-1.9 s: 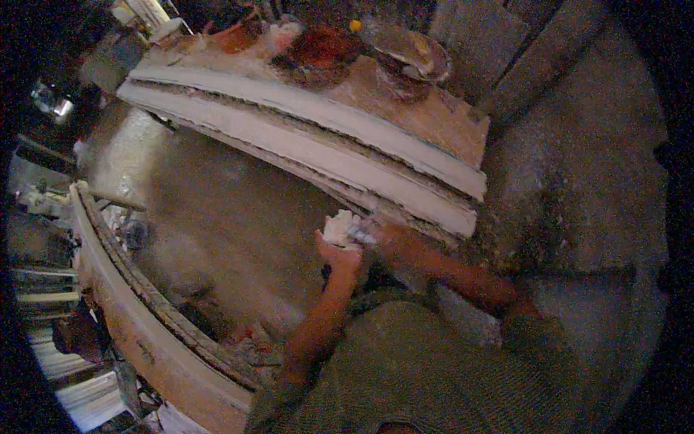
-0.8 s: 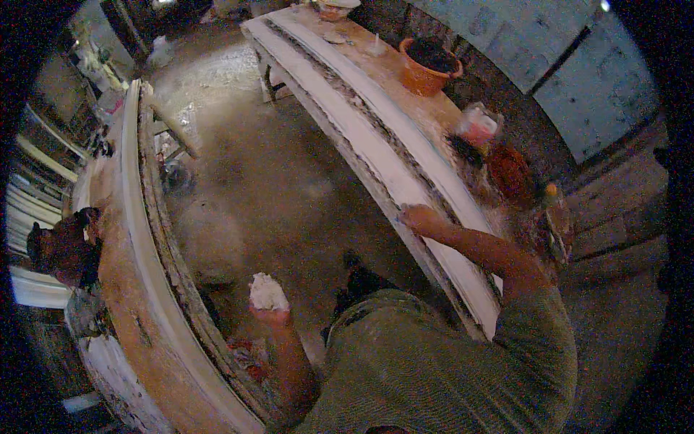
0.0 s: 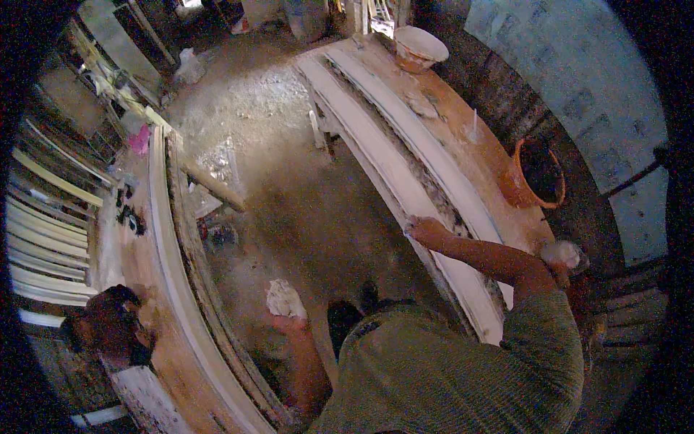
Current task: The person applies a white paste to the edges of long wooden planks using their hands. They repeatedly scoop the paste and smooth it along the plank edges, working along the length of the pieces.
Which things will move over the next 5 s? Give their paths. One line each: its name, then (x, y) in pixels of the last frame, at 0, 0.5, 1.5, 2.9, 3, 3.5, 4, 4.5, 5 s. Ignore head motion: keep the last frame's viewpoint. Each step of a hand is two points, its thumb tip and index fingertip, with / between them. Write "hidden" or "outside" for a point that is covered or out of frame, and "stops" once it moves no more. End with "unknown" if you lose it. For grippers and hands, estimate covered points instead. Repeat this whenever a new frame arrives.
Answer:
lump of white plaster paste: (284, 299) (265, 225) (326, 119) (360, 118) (364, 119) (374, 130) (380, 118) (356, 113) (340, 133)
small flat scraper: (409, 228) (351, 141) (347, 111) (497, 314) (496, 314) (457, 226) (380, 115) (379, 101) (399, 107)
left hand: (268, 303)/(269, 292) (251, 216)/(256, 209) (320, 108)/(331, 112) (358, 105)/(368, 106) (361, 107)/(370, 107) (375, 114)/(384, 119) (382, 106)/(389, 108) (353, 97)/(363, 96) (323, 129)/(332, 117)
right hand: (414, 234)/(413, 230) (352, 144)/(354, 143) (334, 112)/(347, 107) (493, 311)/(503, 315) (491, 311)/(501, 313) (459, 226)/(460, 230) (372, 123)/(384, 111) (376, 101)/(388, 102) (403, 110)/(402, 109)

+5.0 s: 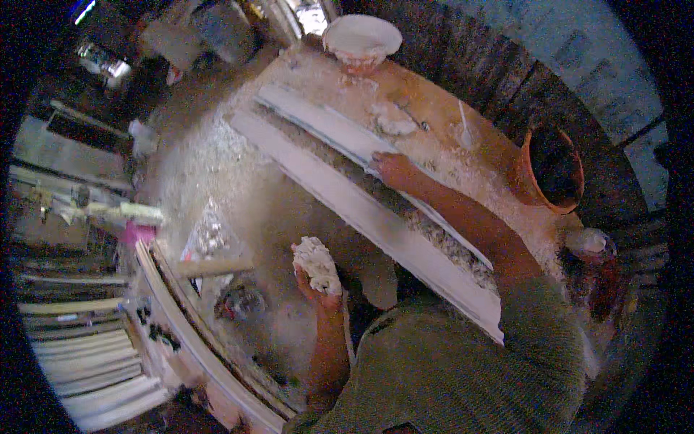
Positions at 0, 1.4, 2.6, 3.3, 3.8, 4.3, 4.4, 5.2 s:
lump of white plaster paste: (316, 264) (458, 413) (501, 413) (477, 414) (430, 398) (339, 358) (314, 350) (200, 185)
small flat scraper: (373, 166) (581, 346) (574, 371) (566, 357) (535, 322) (449, 249) (421, 232) (217, 160)
left hand: (295, 267)/(297, 246) (452, 417)/(454, 406) (493, 418)/(498, 408) (468, 419)/(471, 410) (413, 400)/(417, 394) (321, 362)/(321, 348) (296, 354)/(296, 340) (185, 189)/(199, 179)
right hand: (380, 169)/(377, 165) (583, 350)/(582, 346) (575, 373)/(575, 365) (567, 365)/(567, 355) (535, 328)/(534, 318) (457, 259)/(447, 251) (430, 241)/(422, 232) (229, 166)/(218, 152)

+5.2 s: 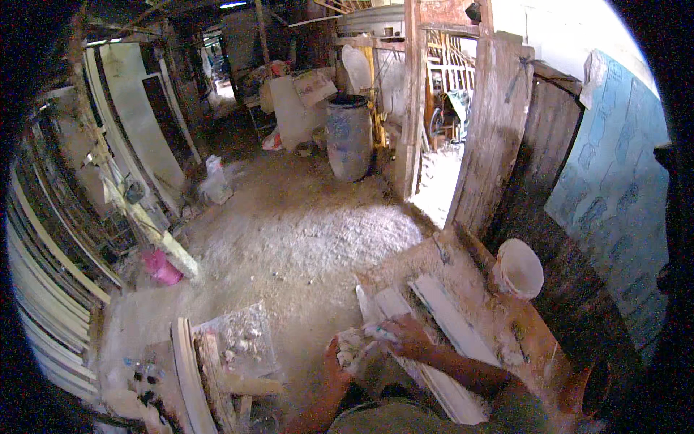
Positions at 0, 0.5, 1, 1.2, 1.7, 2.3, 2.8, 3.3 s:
lump of white plaster paste: (350, 346) (335, 294) (249, 314) hidden hidden hidden hidden hidden
small flat scraper: (378, 331) (359, 266) (372, 253) (376, 249) (383, 241) (344, 193) (328, 179) hidden
left hand: (334, 343)/(346, 336) (328, 277)/(338, 276) (243, 304)/(247, 305) (224, 303)/(223, 307) (213, 271)/(213, 277) (239, 205)/(238, 210) (252, 187)/(250, 192) (262, 131)/(264, 132)
right hand: (389, 343)/(385, 325) (358, 275)/(368, 261) (404, 247)/(413, 241) (397, 244)/(407, 238) (379, 236)/(387, 233) (339, 194)/(344, 193) (324, 180)/(329, 180) (315, 171)/(316, 173)

